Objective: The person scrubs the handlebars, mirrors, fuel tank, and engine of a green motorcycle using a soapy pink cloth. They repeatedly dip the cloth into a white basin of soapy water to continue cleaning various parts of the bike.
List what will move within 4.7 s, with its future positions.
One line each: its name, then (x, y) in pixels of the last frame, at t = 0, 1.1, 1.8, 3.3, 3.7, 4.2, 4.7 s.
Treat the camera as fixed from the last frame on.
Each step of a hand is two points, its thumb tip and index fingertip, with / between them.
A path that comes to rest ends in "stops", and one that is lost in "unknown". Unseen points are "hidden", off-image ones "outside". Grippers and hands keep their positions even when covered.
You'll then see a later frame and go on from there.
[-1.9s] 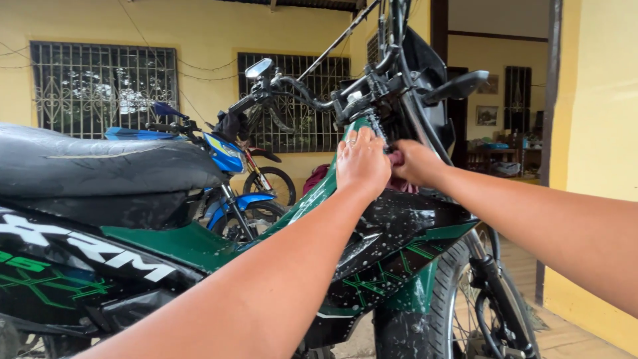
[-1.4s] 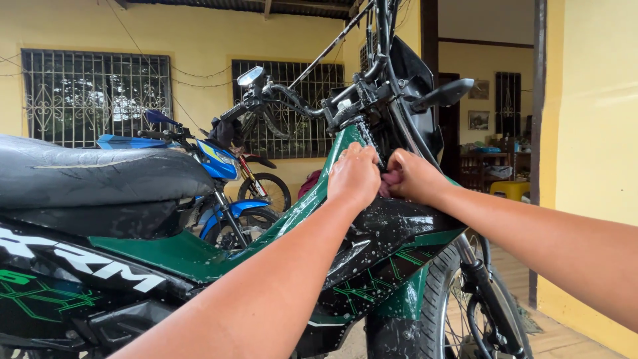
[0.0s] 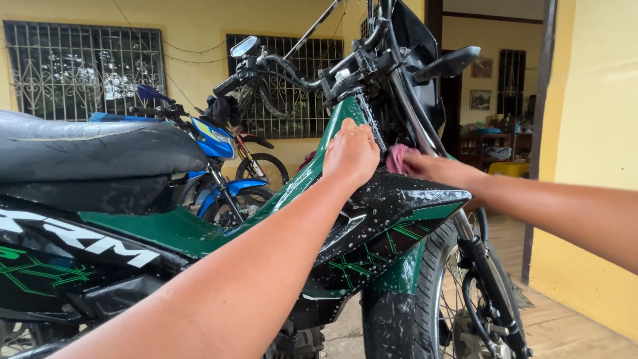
pink cloth: (401, 160) (435, 187) (451, 213) (451, 216) (422, 176) (423, 174) (420, 169)
left hand: (371, 144)/(370, 147) (402, 152)/(393, 166) (464, 196)/(436, 172) (384, 152)/(384, 155) (394, 168)/(385, 176) (382, 174)/(379, 176) (360, 173)/(357, 158)
right hand: (414, 184)/(403, 167) (437, 216)/(431, 193) (436, 213)/(439, 212) (446, 224)/(458, 223) (405, 224)/(403, 211) (423, 194)/(423, 191) (418, 159)/(384, 172)

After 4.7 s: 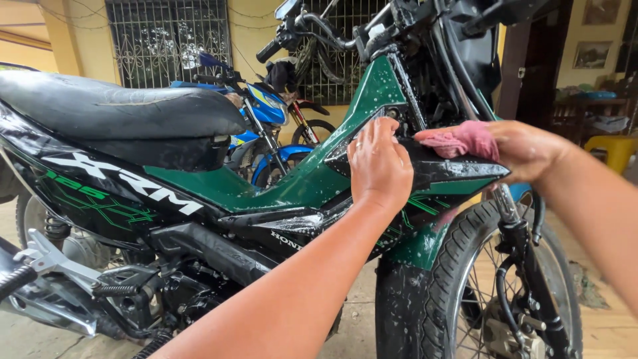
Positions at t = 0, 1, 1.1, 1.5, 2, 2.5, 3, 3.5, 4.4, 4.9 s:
pink cloth: (466, 141) (484, 147) (461, 143) (423, 138) (479, 210) (511, 182) (468, 144) (477, 244) (469, 151) (496, 121)
left hand: (396, 141)/(395, 126) (389, 143)/(383, 143) (389, 144)/(382, 142) (394, 149)/(380, 143) (383, 151)/(378, 145) (387, 151)/(384, 144) (399, 143)/(395, 143) (400, 146)/(396, 142) (398, 146)/(393, 141) (490, 121)/(474, 110)
right hand: (464, 130)/(425, 142) (463, 151)/(447, 151) (445, 141)/(431, 144) (410, 140)/(404, 142) (481, 170)/(484, 196) (494, 161)/(503, 177) (463, 155)/(477, 134) (477, 208)/(477, 194) (473, 135)/(467, 132) (489, 110)/(484, 131)

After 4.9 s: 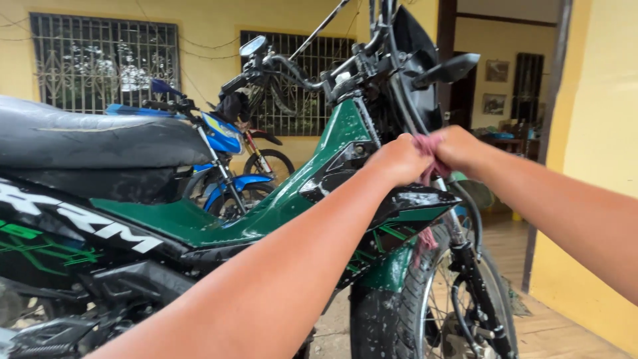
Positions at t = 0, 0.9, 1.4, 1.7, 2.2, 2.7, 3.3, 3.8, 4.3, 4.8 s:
pink cloth: (430, 155) (427, 83) (409, 79) (415, 112) (416, 108) (412, 98) (406, 109) (442, 167) (407, 126) (407, 108)
left hand: (427, 156)/(412, 146) (423, 72)/(414, 59) (424, 94)/(416, 92) (437, 129)/(440, 127) (423, 97)/(410, 91) (414, 131)/(398, 133) (402, 100)/(403, 114) (432, 158)/(422, 150) (385, 98)/(385, 101) (402, 111)/(399, 104)
right hand: (423, 145)/(421, 163) (425, 94)/(419, 89) (426, 138)/(420, 130) (437, 146)/(432, 135) (427, 88)/(416, 88) (428, 55)/(421, 48) (405, 109)/(403, 102) (455, 169)/(454, 156) (408, 99)/(419, 92) (414, 109)/(413, 111)

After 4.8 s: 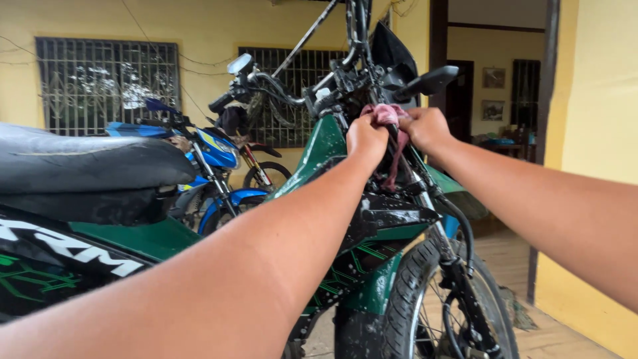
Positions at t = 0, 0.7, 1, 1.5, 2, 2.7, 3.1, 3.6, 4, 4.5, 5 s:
pink cloth: (390, 120) (416, 163) (398, 125) (431, 189) (428, 195) (484, 305) (468, 306) (431, 358) (429, 345) (443, 316) (487, 322)
left hand: (385, 123)/(382, 116) (407, 173)/(408, 178) (388, 133)/(391, 140) (412, 179)/(410, 176) (417, 185)/(409, 174) (493, 225)/(489, 213) (432, 305)/(438, 305) (432, 295)/(434, 309) (422, 283)/(429, 292) (399, 274)/(419, 274) (472, 286)/(460, 303)
right hand: (397, 120)/(397, 122) (419, 163)/(419, 171) (406, 127)/(398, 126) (443, 199)/(447, 197) (437, 198)/(438, 193) (499, 243)/(486, 240) (497, 277)/(479, 283) (449, 291)/(437, 293) (436, 300)/(445, 303) (484, 272)/(466, 279) (469, 253)/(468, 255)

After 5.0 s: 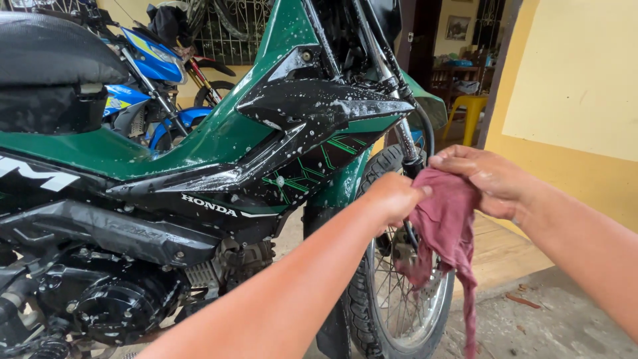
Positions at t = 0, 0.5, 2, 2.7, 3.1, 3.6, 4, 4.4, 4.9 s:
pink cloth: (444, 219) (463, 227) (425, 163) (407, 133) (413, 148) (420, 150) (430, 160) (421, 156) (429, 189)
left hand: (434, 188)/(420, 206) (442, 149)/(442, 165) (401, 162)/(418, 160) (415, 137)/(409, 141) (413, 153)/(403, 159) (408, 163)/(406, 163) (433, 159)/(410, 161) (422, 157)/(398, 156) (416, 177)/(408, 180)
right hand: (435, 157)/(433, 160) (478, 198)/(456, 202) (434, 151)/(414, 153) (403, 139)/(401, 125) (414, 168)/(418, 144) (422, 168)/(432, 165) (423, 179)/(430, 167) (426, 177)/(427, 172) (430, 204)/(436, 202)

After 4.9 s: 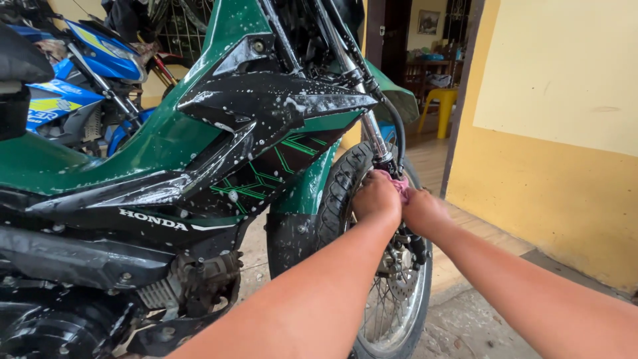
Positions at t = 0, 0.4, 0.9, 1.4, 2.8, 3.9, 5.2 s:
pink cloth: (398, 186) (387, 152) (398, 209) (392, 201) outside hidden (121, 325)
left hand: (384, 174)/(376, 178) (373, 158)/(377, 165) (376, 187)/(368, 182) (388, 216)/(370, 195) outside outside (145, 319)/(107, 313)
right hand: (400, 201)/(406, 198) (386, 158)/(386, 143) (411, 233)/(414, 227) (410, 199)/(397, 201) outside outside (188, 324)/(173, 333)

